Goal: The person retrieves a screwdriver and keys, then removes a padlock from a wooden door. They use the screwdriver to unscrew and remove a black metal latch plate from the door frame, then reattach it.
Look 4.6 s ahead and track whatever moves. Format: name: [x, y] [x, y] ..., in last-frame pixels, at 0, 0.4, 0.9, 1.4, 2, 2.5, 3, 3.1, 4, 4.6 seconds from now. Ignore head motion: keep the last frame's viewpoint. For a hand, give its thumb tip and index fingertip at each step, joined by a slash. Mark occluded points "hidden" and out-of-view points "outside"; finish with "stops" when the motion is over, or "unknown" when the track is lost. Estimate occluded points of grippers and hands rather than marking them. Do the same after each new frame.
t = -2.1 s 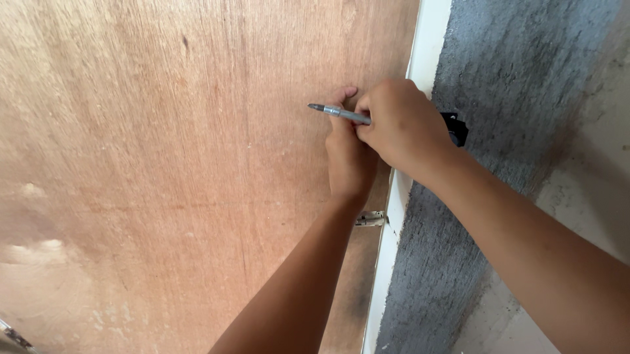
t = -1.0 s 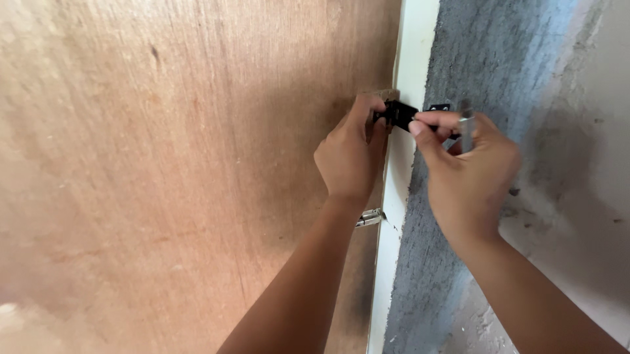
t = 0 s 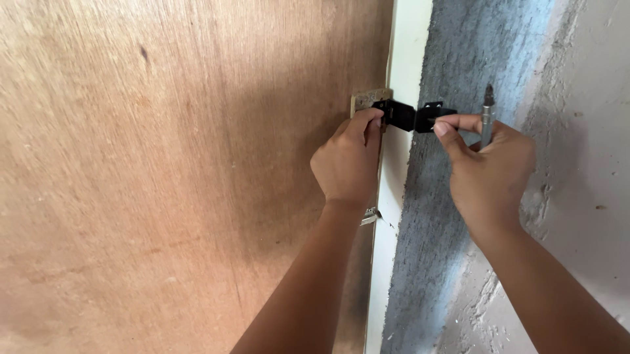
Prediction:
black-handled screwdriver: [485, 140] [493, 140] [554, 156] [561, 172] [600, 164] [621, 195] [629, 189] [620, 191] [572, 231] [575, 213]
black hinged metal latch plate: [413, 118] [422, 118] [470, 166] [501, 252] [559, 248] [534, 226] [534, 244] [521, 247] [463, 265] [505, 196]
small metal screw: [432, 121] [445, 120] [476, 141] [483, 148] [507, 155] [524, 118] [537, 126] [529, 133] [501, 179] [491, 117]
left hand: [375, 121]/[376, 119] [389, 136]/[392, 120] [453, 157]/[423, 173] [491, 182]/[458, 253] [515, 145]/[527, 178] [512, 115]/[514, 156] [530, 126]/[519, 168] [527, 134]/[517, 170] [492, 183]/[490, 193] [477, 115]/[493, 136]
right hand: [439, 125]/[443, 126] [455, 119]/[461, 121] [493, 140]/[488, 142] [507, 153]/[485, 154] [519, 155]/[495, 148] [592, 154]/[524, 100] [591, 179]/[519, 128] [586, 184]/[515, 136] [518, 198]/[504, 216] [520, 169]/[502, 190]

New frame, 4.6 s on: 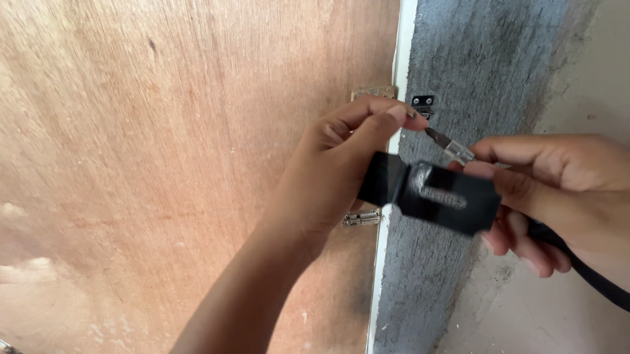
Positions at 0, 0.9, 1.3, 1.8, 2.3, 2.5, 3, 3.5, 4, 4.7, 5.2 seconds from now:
black-handled screwdriver: [527, 218] [513, 216] [533, 245] [526, 239] [489, 242] [490, 246] [504, 238] [485, 259] [490, 257] [523, 237] [540, 220]
black hinged metal latch plate: [418, 190] [415, 213] [394, 227] [407, 222] [387, 217] [384, 216] [366, 211] [381, 202] [419, 213] [446, 186] [439, 164]
small metal screw: [411, 114] [417, 143] [411, 147] [408, 152] [400, 144] [400, 145] [423, 131] [404, 167] [417, 169] [459, 142] [481, 131]
left hand: [395, 111]/[416, 133] [409, 138]/[421, 156] [402, 145]/[415, 166] [404, 146]/[408, 173] [395, 146]/[398, 168] [395, 142]/[397, 167] [347, 139]/[351, 191] [347, 188]/[363, 209] [378, 192]/[394, 223] [392, 201]/[391, 220] [384, 136]/[383, 145]
right hand: [476, 169]/[464, 189] [455, 171]/[461, 190] [474, 175]/[457, 208] [451, 178]/[458, 205] [449, 181]/[405, 147] [445, 181]/[409, 150] [463, 174]/[434, 142] [445, 201]/[411, 182] [457, 206]/[431, 179] [498, 179]/[473, 150] [504, 165]/[490, 136]

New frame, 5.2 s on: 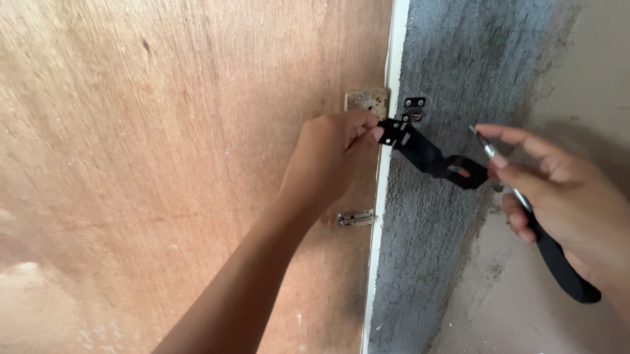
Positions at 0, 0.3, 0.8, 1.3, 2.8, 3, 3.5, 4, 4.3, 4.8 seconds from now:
black-handled screwdriver: [530, 214] [493, 201] [454, 198] [436, 189] [389, 116] [388, 115] [385, 118] [396, 148] [395, 152] [397, 144]
black hinged metal latch plate: [433, 160] [399, 140] [410, 114] [395, 110] [380, 111] stops
small metal screw: [472, 129] [428, 108] [396, 118] [388, 116] [362, 99] [363, 98] [361, 101] hidden hidden hidden
left hand: [379, 133]/[378, 143] [370, 121]/[366, 134] [366, 114]/[361, 132] [361, 108]/[355, 126] [355, 108]/[348, 125] [356, 108]/[348, 124] [356, 108]/[347, 126] [356, 106]/[358, 102] stops
right hand: [494, 162]/[481, 134] [457, 150]/[442, 120] [420, 155]/[403, 127] [404, 147]/[390, 122] [372, 106]/[370, 95] [370, 109]/[373, 98] [368, 112]/[369, 106] [371, 116]/[370, 109] [370, 116]/[368, 109] [373, 116]/[375, 103]

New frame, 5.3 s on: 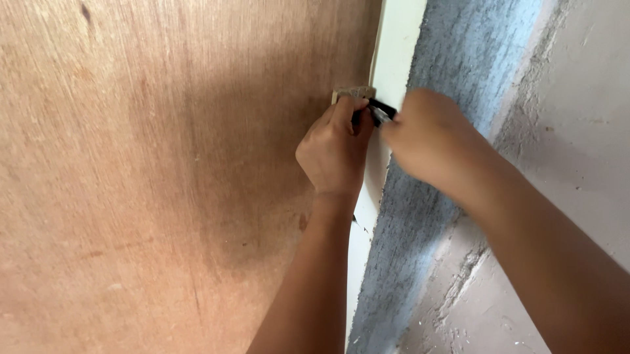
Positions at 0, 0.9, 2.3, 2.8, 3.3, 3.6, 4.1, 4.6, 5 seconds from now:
black-handled screwdriver: [399, 131] [448, 141] [438, 120] [437, 119] [429, 126] [421, 130] [421, 131] stops
black hinged metal latch plate: [386, 113] [400, 122] stops
right hand: [392, 135]/[403, 151] [466, 168]/[477, 150] [459, 136]/[459, 117] [451, 137]/[452, 102] [444, 145]/[461, 131] [428, 139]/[439, 133] [428, 147]/[441, 141] [434, 149]/[443, 144] [430, 151]/[442, 142]

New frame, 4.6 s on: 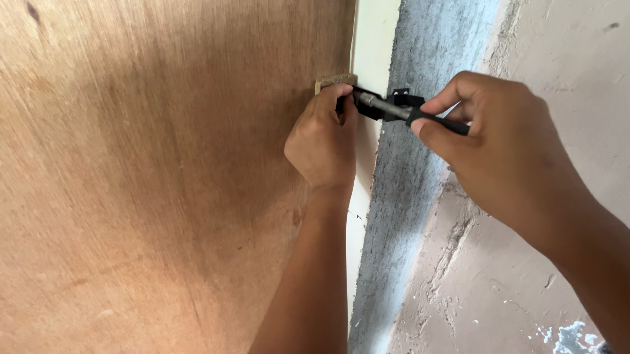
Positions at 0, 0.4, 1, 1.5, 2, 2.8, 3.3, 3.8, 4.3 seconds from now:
black-handled screwdriver: [412, 116] [414, 116] [415, 116] [414, 122] [414, 115] [417, 104] [417, 115] stops
right hand: [424, 131]/[432, 125] [421, 133]/[431, 123] [422, 136]/[428, 118] [422, 141]/[425, 125] [424, 134]/[416, 129] [425, 122]/[417, 118] [429, 124]/[420, 114] [431, 124]/[423, 115] [427, 130]/[419, 121]

